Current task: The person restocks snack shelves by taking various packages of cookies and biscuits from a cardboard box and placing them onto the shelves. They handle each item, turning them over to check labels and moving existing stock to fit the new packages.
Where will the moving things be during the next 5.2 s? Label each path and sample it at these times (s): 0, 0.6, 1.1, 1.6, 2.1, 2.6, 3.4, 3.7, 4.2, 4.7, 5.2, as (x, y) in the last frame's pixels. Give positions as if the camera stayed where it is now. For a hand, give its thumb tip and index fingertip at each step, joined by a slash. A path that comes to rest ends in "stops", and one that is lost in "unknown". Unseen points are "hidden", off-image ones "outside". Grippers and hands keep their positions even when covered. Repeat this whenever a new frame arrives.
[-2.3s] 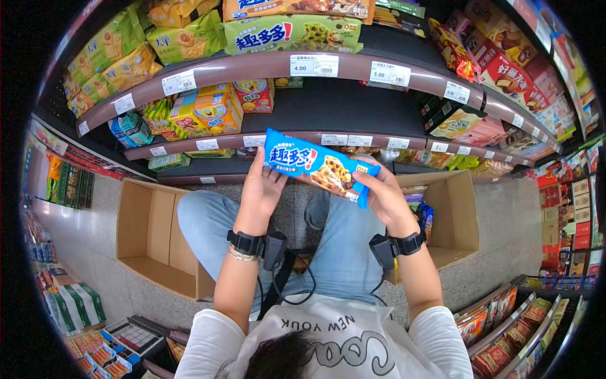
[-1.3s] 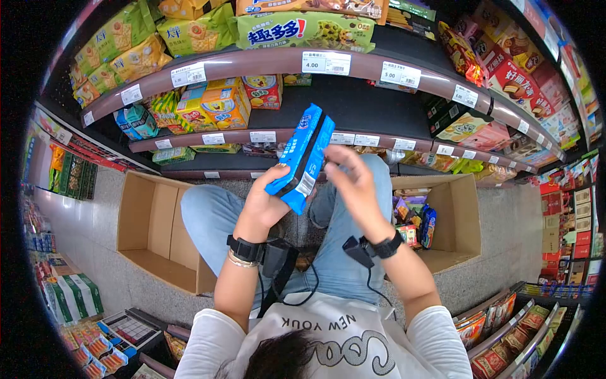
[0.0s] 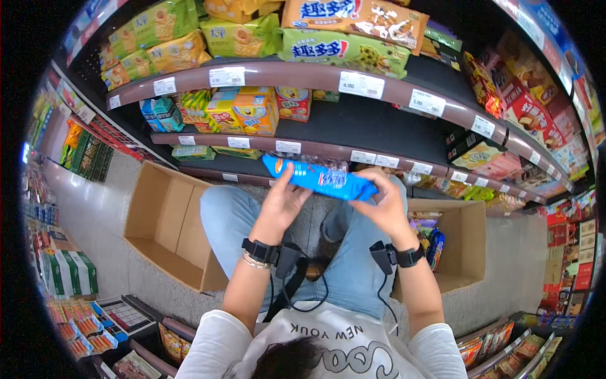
blue Chips Ahoy cookie pack: (320, 178) (310, 150) (368, 39) outside outside outside outside stops
green SpongeBob biscuit box: hidden hidden hidden hidden hidden hidden (410, 257) (410, 257) (410, 257) (412, 255) (460, 238)
left hand: (288, 165)/(297, 162) (273, 151)/(286, 141) (289, 19)/(278, 11) outside outside outside (446, 211)/(446, 204) (427, 219)/(428, 217) (421, 229)/(420, 229) (421, 229)/(420, 229) (444, 239)/(441, 224)
right hand: (353, 204)/(355, 178) (376, 157)/(368, 140) (441, 49)/(448, 34) outside outside/(415, 0) (412, 0)/(428, 3) (477, 200)/(476, 197) (448, 221)/(443, 221) (407, 250)/(406, 252) (411, 255)/(418, 257) (449, 242)/(453, 242)

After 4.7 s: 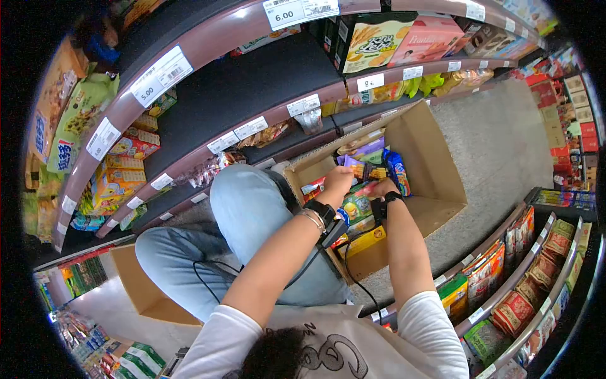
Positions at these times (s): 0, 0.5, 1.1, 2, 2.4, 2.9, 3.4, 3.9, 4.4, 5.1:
green SpongeBob biscuit box: (359, 204) (370, 205) (225, 298) (133, 282) (123, 266) (125, 264) (132, 272) (144, 221) (155, 134) hidden
left hand: (350, 173)/(351, 171) (367, 193)/(361, 168) (257, 234)/(250, 195) (166, 254)/(157, 218) (122, 248)/(128, 227) (131, 263)/(128, 232) (128, 258)/(126, 228) (138, 218)/(132, 197) (158, 149)/(144, 134) (159, 142)/(155, 131)
right hand: (368, 195)/(377, 192) (382, 189)/(392, 181) (293, 221)/(308, 195) (154, 256)/(139, 203) (146, 241)/(143, 212) (137, 233)/(141, 194) (141, 277)/(133, 214) (156, 216)/(153, 177) (159, 131)/(165, 110) (166, 111)/(166, 98)

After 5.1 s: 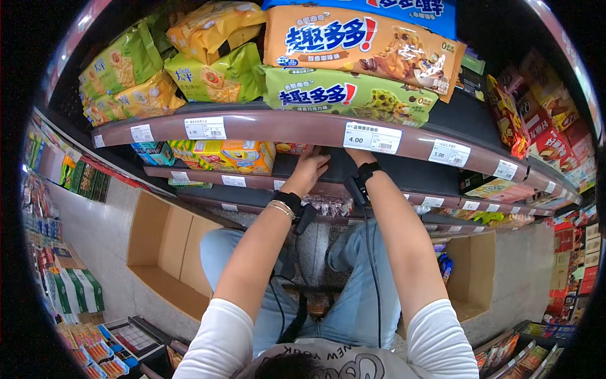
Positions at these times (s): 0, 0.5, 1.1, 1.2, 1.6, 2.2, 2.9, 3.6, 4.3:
red and yellow 3+2 biscuit pack: hidden hidden hidden hidden hidden (387, 299) (418, 277) (428, 235) (392, 223)
left hand: (325, 156)/(318, 141) (327, 154)/(327, 143) (370, 177)/(373, 182) (419, 205)/(419, 209) (463, 250)/(460, 250) (439, 245)/(435, 244) (442, 246)/(441, 244) (445, 247)/(441, 229) (369, 232)/(379, 219)
right hand: (340, 134)/(345, 124) (337, 137)/(341, 129) (405, 192)/(405, 189) (440, 218)/(438, 213) (487, 257)/(484, 253) (408, 270)/(406, 270) (444, 277)/(441, 271) (478, 264)/(478, 253) (432, 284)/(445, 251)

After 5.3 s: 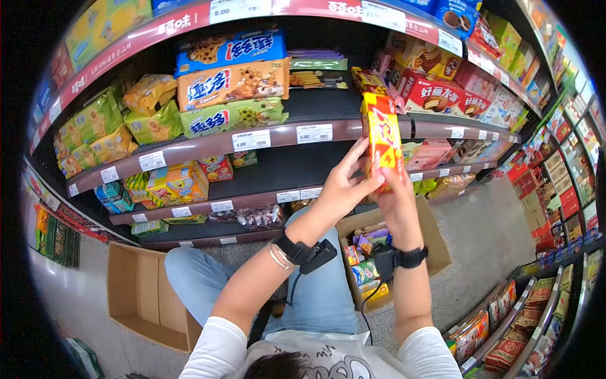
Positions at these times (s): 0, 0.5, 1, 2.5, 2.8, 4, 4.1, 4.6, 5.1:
red and yellow 3+2 biscuit pack: (383, 138) (389, 85) (377, 81) (382, 82) stops
purple Franzzi cookie pack: hidden hidden hidden (367, 245) (365, 245) (375, 222) (366, 221) (335, 213) (332, 191)
left hand: (381, 180)/(366, 142) (404, 119)/(393, 96) (393, 103)/(383, 89) (378, 223)/(378, 222) (378, 220)/(378, 220) (359, 222)/(358, 223) (347, 221)/(347, 220) (310, 208)/(305, 202) (357, 211)/(332, 182)
right hand: (387, 168)/(385, 155) (409, 86)/(402, 89) (396, 81)/(395, 96) (368, 246)/(362, 247) (368, 244)/(363, 245) (403, 221)/(396, 218) (402, 220)/(397, 216) (367, 220)/(364, 213) (337, 216)/(345, 203)

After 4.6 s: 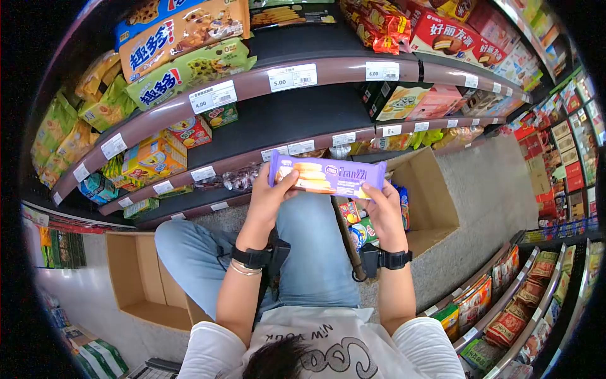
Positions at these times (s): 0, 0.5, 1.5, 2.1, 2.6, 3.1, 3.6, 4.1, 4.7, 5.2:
purple Franzzi cookie pack: (327, 176) (319, 150) (318, 169) (305, 164) (323, 90) (320, 40) (315, 33) (300, 21) (293, 12) (293, 15)
left hand: (294, 172)/(289, 163) (352, 177)/(320, 139) (276, 165)/(285, 161) (252, 149)/(255, 131) (283, 109)/(267, 90) (295, 56)/(259, 32) (308, 40)/(260, 20) (294, 19)/(270, 12) (288, 13)/(276, 12) (293, 20)/(275, 11)
right hand: (367, 184)/(363, 175) (328, 183)/(337, 164) (363, 165)/(363, 158) (353, 190)/(360, 167) (375, 101)/(401, 69) (363, 51)/(380, 24) (354, 43)/(364, 18) (331, 28)/(337, 9) (323, 11)/outside (311, 24)/outside

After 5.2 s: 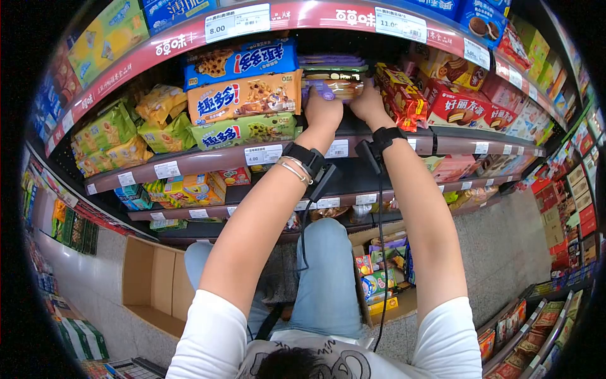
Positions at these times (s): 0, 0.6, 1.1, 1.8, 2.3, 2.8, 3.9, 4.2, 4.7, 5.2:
red SpongeBob biscuit box: (364, 265) (364, 265) (364, 265) (365, 265) (365, 264) (402, 246) (367, 240) (356, 236) (339, 234) (338, 232)
left hand: (333, 98)/(319, 86) (379, 152)/(379, 146) (387, 238)/(388, 238) (379, 241)/(380, 240) (377, 240)/(377, 239) (388, 240)/(385, 246) (363, 224)/(352, 209) (366, 240)/(345, 205) (336, 222)/(338, 213) (338, 237)/(333, 216)
right hand: (347, 99)/(363, 77) (401, 150)/(403, 146) (412, 240)/(410, 237) (364, 264)/(369, 267) (364, 264)/(372, 265) (408, 249)/(414, 244) (374, 249)/(384, 239) (355, 250)/(368, 236) (359, 243)/(367, 228) (353, 246)/(359, 227)

